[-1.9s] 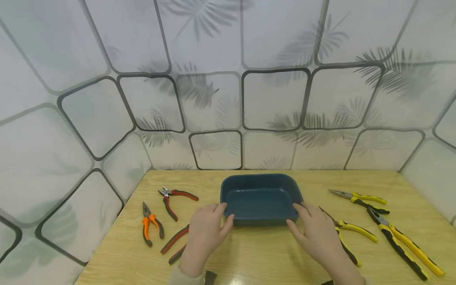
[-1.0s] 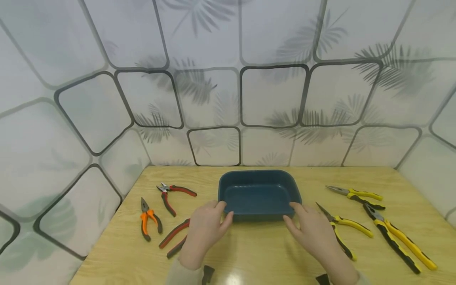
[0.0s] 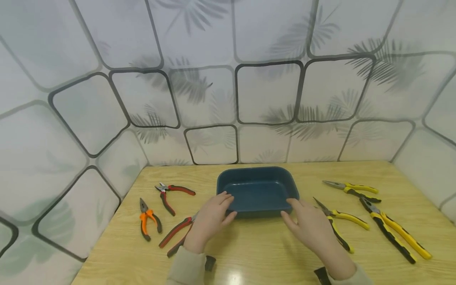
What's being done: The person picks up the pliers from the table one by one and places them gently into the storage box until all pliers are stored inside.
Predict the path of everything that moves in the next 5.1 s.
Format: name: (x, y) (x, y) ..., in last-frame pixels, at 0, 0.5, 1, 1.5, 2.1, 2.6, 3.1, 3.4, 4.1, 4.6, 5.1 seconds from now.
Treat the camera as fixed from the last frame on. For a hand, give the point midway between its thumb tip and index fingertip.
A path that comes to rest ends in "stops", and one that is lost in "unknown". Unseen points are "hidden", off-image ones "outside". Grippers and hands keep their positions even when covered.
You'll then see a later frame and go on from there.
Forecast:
dark blue storage box: (257, 192) (257, 192) (257, 192) (257, 192) (256, 195) (256, 199) (256, 202) stops
left hand: (235, 205) (236, 213) (233, 214) (232, 215) (229, 219) (228, 223) (227, 225) (227, 227) (228, 229) (229, 229) (232, 223)
right hand: (283, 207) (283, 207) (282, 208) (281, 208) (282, 207) (286, 207) (286, 218) (285, 222) (288, 228) (287, 228) (285, 219)

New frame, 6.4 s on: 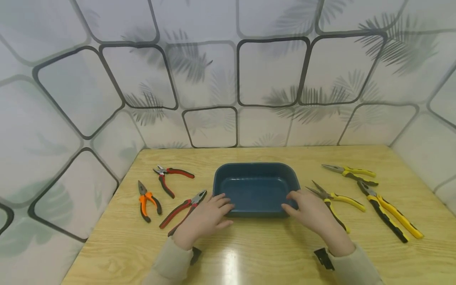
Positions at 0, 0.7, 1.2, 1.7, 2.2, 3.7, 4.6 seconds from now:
right hand: (283, 203) (284, 202) (294, 197) (313, 193) (317, 195) (327, 204) (328, 206)

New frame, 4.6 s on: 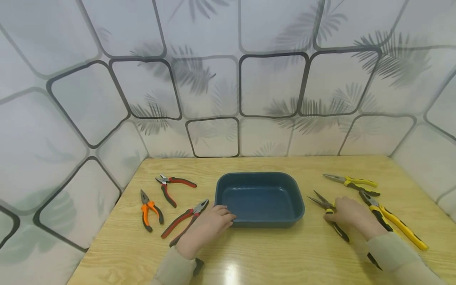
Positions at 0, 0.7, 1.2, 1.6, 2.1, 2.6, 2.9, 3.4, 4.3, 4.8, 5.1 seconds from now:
yellow and black needle-nose pliers: (331, 210) (331, 212) (333, 206) (328, 201) (314, 193) (284, 186) (275, 186) (266, 192) (262, 201) (262, 204) (261, 205)
right hand: (330, 215) (331, 216) (333, 212) (328, 206) (315, 199) (285, 193) (274, 193) (265, 195) (262, 205) (263, 209) (263, 210)

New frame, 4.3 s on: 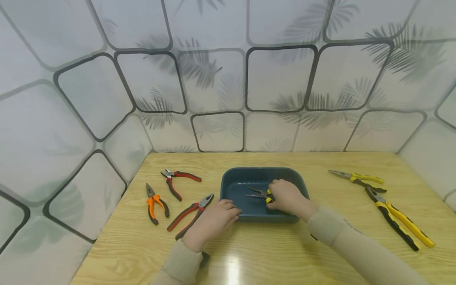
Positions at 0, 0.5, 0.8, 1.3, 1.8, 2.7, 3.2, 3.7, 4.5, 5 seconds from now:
yellow and black needle-nose pliers: (270, 197) (269, 200) (269, 201) (269, 201) (266, 203) (257, 203) stops
right hand: (269, 200) (270, 205) (270, 205) (269, 206) (264, 206) (256, 206) (255, 207) (256, 198) (266, 191) (279, 186)

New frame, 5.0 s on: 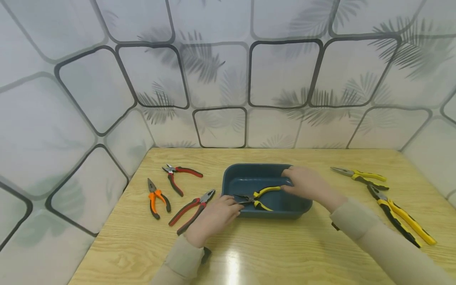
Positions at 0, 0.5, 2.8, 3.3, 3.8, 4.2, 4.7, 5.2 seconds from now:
large yellow and black combination pliers: (393, 210) (393, 210) hidden hidden (393, 212) (381, 201) (356, 185) (316, 174)
right hand: (281, 183) (301, 181) unknown

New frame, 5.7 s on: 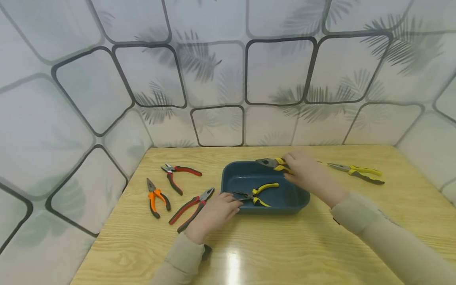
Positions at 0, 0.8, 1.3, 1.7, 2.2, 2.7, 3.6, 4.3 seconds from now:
large yellow and black combination pliers: (289, 166) (278, 170) (270, 168) (267, 168) (261, 173) (260, 178) stops
right hand: (283, 168) (274, 172) (268, 174) (265, 174) (260, 177) (259, 182) (261, 184) (257, 184)

